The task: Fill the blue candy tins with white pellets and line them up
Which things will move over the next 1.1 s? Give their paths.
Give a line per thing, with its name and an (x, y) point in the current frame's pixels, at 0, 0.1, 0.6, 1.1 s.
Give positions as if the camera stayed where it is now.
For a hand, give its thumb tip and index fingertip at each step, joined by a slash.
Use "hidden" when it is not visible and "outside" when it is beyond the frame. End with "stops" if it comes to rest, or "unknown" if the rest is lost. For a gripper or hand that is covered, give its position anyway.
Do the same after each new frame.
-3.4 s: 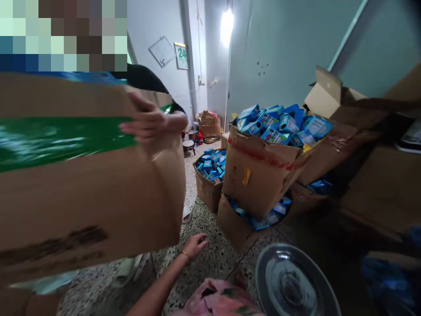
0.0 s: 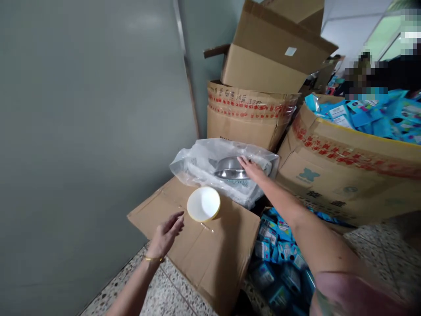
round metal bowl: (232, 169) (231, 168) (231, 160) (236, 158)
clear plastic bag of pellets: (214, 165) (214, 165) (211, 161) (215, 153)
left hand: (185, 217)/(185, 212) (205, 186)/(203, 188) (216, 176)/(211, 176) (213, 169)/(214, 168)

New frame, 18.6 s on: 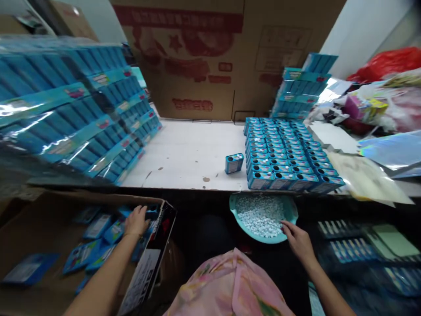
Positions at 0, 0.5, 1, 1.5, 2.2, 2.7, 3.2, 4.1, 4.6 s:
blue candy tin: (234, 163) (234, 164) (234, 152) stops
blue candy tin: (151, 212) (149, 218) (161, 213) (238, 217) (230, 229) (238, 224) (248, 216) (234, 222) (240, 208)
narrow metal scoop: hidden hidden hidden hidden hidden hidden hidden (284, 222) (265, 212)
left hand: (147, 219)/(145, 208) (140, 223)/(145, 211) (155, 220)/(145, 214) (241, 226)/(234, 210) (236, 229)/(231, 217) (242, 222)/(237, 213) (258, 234)/(246, 202) (235, 224)/(232, 214) (241, 211)/(238, 203)
right hand: (280, 225)/(276, 221) (241, 161)/(233, 153) (236, 147)/(240, 145) (236, 229)/(238, 207) (280, 195)/(279, 197) (281, 206)/(278, 201) (337, 184)/(334, 184) (298, 232)/(292, 227) (272, 218)/(269, 213)

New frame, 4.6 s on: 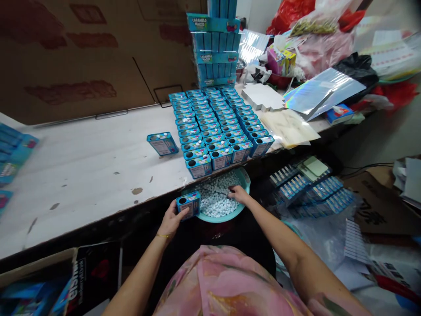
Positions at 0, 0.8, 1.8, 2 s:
blue candy tin: (189, 205) (198, 196) (195, 197) (194, 196)
narrow metal scoop: (224, 191) (212, 188) (231, 187) hidden
left hand: (189, 208)/(186, 200) (200, 200)/(197, 190) (195, 201)/(191, 193) (194, 200)/(190, 192)
right hand: (229, 196)/(226, 192) (225, 188)/(221, 187) (239, 190)/(233, 187) (221, 195)/(218, 190)

